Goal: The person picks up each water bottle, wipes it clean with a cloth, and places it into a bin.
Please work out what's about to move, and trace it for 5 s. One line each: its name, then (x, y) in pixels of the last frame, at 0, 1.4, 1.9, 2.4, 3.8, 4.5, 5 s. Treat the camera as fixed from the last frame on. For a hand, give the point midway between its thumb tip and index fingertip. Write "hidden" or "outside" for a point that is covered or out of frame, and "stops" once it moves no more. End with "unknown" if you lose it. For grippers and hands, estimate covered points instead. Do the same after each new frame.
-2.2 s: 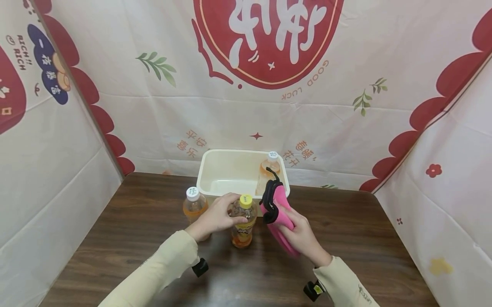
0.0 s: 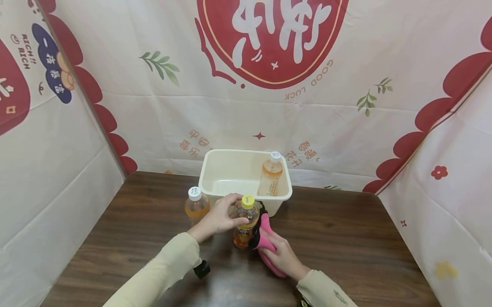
pink cloth with black trim: (267, 241) (265, 233) (264, 244) (265, 238) (264, 242) (271, 247) (279, 239)
right hand: (267, 240) (265, 233) (262, 244) (267, 238) (263, 241) (270, 243) (281, 238)

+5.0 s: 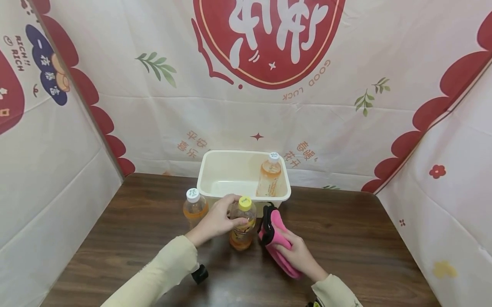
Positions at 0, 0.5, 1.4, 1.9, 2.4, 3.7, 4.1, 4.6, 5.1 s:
pink cloth with black trim: (278, 240) (279, 230) (263, 217) (262, 237) (261, 249) (263, 221) (263, 239) (263, 250) (266, 228)
right hand: (280, 238) (285, 230) (265, 219) (263, 239) (261, 247) (265, 220) (263, 239) (262, 247) (267, 226)

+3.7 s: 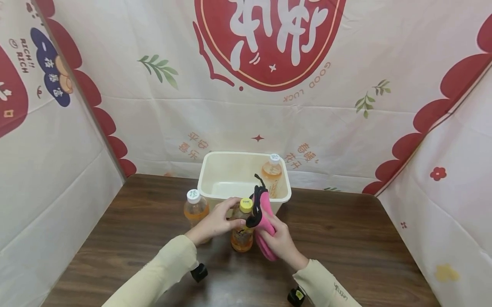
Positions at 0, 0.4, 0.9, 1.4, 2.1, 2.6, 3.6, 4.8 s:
pink cloth with black trim: (264, 222) (264, 240) (263, 251) (266, 229) (264, 223) (262, 251) (270, 253) (263, 215)
right hand: (265, 221) (263, 240) (263, 248) (267, 228) (265, 224) (261, 247) (270, 250) (262, 214)

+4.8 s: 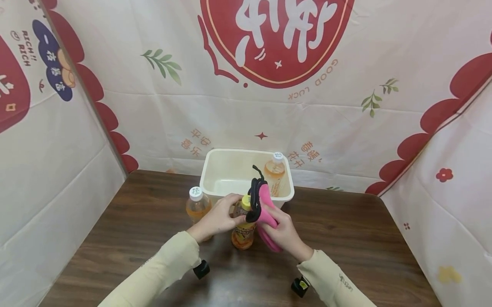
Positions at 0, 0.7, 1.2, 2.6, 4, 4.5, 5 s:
pink cloth with black trim: (266, 214) (264, 241) (264, 248) (265, 225) (265, 220) (264, 220) (263, 242)
right hand: (265, 213) (263, 240) (262, 244) (265, 225) (266, 221) (264, 219) (263, 241)

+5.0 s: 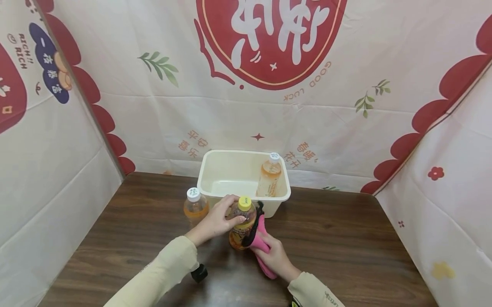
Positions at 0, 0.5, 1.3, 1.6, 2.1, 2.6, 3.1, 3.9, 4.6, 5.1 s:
pink cloth with black trim: (260, 241) (260, 249) (290, 246) (311, 229) (303, 241) (306, 236) stops
right hand: (260, 241) (258, 246) (294, 244) (315, 230) (299, 246) (299, 237) unknown

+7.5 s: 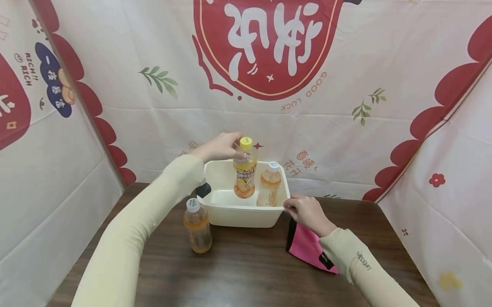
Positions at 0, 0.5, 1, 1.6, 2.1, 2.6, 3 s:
yellow-capped tea bottle: (245, 170) (247, 179) (247, 183) stops
left hand: (255, 151) (259, 161) (258, 169) (259, 172) (257, 173) (255, 153) (237, 165)

